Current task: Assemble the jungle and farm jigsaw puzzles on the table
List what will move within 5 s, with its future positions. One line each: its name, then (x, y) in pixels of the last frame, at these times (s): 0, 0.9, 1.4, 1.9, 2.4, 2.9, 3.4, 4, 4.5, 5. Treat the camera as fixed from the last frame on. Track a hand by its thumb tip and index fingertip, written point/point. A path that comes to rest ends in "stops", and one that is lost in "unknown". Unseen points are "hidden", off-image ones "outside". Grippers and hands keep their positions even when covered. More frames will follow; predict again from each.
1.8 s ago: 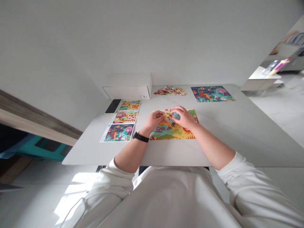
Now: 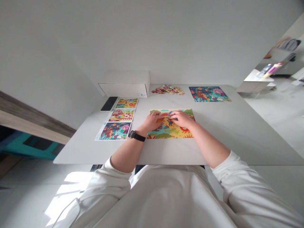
yellow jungle animal puzzle: (171, 124) (173, 124) (173, 123) (192, 121) (217, 116) (219, 113) (218, 110) (217, 109) (218, 109) (220, 108)
left hand: (163, 123)/(165, 118) (157, 135)/(163, 122) (150, 137)/(153, 124) (170, 134)/(170, 122) (199, 128)/(197, 118) (203, 125)/(200, 115) (203, 121)/(201, 112) (203, 120)/(201, 112) (202, 120)/(200, 111) (179, 107)/(180, 109)
right hand: (171, 120)/(168, 120) (178, 127)/(174, 123) (193, 137)/(192, 122) (214, 134)/(213, 122) (240, 129)/(241, 121) (243, 125)/(242, 119) (242, 122)/(241, 117) (242, 121)/(241, 117) (241, 121)/(240, 118) (215, 115)/(211, 110)

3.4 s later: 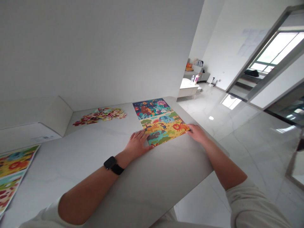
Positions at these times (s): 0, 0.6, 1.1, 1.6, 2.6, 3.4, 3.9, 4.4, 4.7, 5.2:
pile of loose farm puzzle pieces: (101, 116) (101, 116) (101, 116) (101, 116) (104, 115) (101, 126) (99, 137) (98, 134) (96, 133) (93, 137)
left hand: (153, 145)/(150, 134) (152, 144)/(149, 133) (151, 144)/(148, 133) (116, 141)/(121, 141) (101, 117)/(99, 113) (105, 134)/(102, 124) (105, 146)/(102, 132) (104, 143)/(101, 128) (104, 142)/(102, 127) (102, 142)/(98, 128)
right hand: (187, 131)/(185, 126) (187, 131)/(185, 127) (186, 130)/(185, 127) (163, 133)/(159, 128) (112, 118)/(113, 111) (110, 132)/(105, 123) (114, 146)/(107, 131) (112, 141)/(109, 127) stops

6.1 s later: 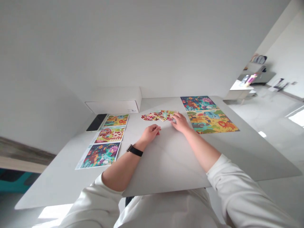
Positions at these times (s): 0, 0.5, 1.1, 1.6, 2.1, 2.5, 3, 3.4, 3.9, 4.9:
pale green puzzle piece: hidden hidden hidden hidden (156, 121) (160, 124) (161, 125) (161, 125) (166, 127) (164, 127)
left hand: (161, 127)/(160, 131) (162, 127)/(161, 131) (161, 126)/(160, 129) (160, 124)/(159, 126) (156, 123)/(153, 124) (160, 125)/(156, 127) (158, 123)/(156, 126) (158, 125)/(155, 126) (164, 135)/(165, 132) (163, 134)/(165, 130)
right hand: (171, 122)/(170, 117) (164, 124)/(164, 119) (165, 123)/(165, 118) (166, 123)/(164, 115) (161, 128)/(158, 125) (164, 124)/(165, 126) (165, 124)/(166, 126) (165, 125)/(167, 128) (168, 127)/(169, 127) (166, 128)/(164, 127)

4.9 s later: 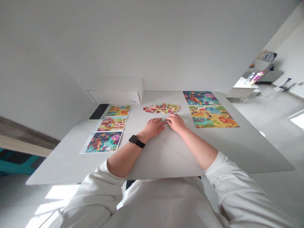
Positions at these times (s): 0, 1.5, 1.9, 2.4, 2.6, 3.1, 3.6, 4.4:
pink, red and yellow puzzle piece: hidden (172, 112) (162, 117) (161, 117) (162, 117) (162, 118) (162, 118) (162, 115)
left hand: (164, 127)/(165, 122) (161, 123)/(161, 116) (159, 115)/(157, 115) (159, 115)/(156, 117) (160, 115)/(156, 117) (160, 115)/(157, 118) (159, 115)/(158, 117) (161, 117)/(159, 120)
right hand: (167, 121)/(165, 120) (170, 117)/(170, 111) (166, 122)/(163, 115) (164, 121)/(162, 114) (164, 120)/(163, 115) (163, 120)/(163, 117) (164, 118)/(165, 117) (164, 117)/(166, 119)

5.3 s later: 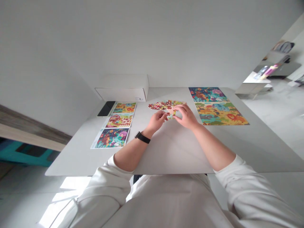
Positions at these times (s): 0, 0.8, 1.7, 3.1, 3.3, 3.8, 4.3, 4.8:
pink, red and yellow puzzle piece: (171, 112) (190, 125) (189, 128) stops
left hand: (169, 113)/(168, 116) (168, 118)/(169, 118) (167, 122)/(169, 120) (167, 123)/(169, 120) (167, 123)/(169, 119) (164, 117)/(166, 113) (161, 106)/(159, 101) (159, 108)/(160, 103)
right hand: (174, 116)/(172, 111) (193, 129)/(191, 126) (191, 131)/(190, 130) (178, 106)/(178, 103) (181, 105)/(179, 103) (168, 107)/(166, 102) (172, 105)/(170, 104) (168, 109)/(168, 105)

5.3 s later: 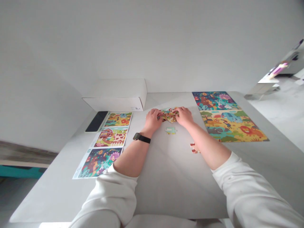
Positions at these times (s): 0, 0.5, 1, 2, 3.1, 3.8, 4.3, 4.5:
yellow-green puzzle piece: hidden hidden hidden (173, 118) (182, 141) (181, 149) (185, 166) (184, 165)
left hand: (161, 118)/(162, 114) (164, 121)/(162, 112) (163, 120)/(162, 112) (172, 118)/(168, 118) (173, 139)/(166, 144) (180, 155)/(181, 148) (186, 172)/(190, 165) (184, 171)/(187, 165)
right hand: (177, 115)/(174, 112) (172, 117)/(171, 113) (170, 123)/(173, 116) (176, 124)/(174, 118) (185, 140)/(186, 140) (184, 149)/(185, 147) (198, 133)/(198, 135) (197, 135)/(196, 136)

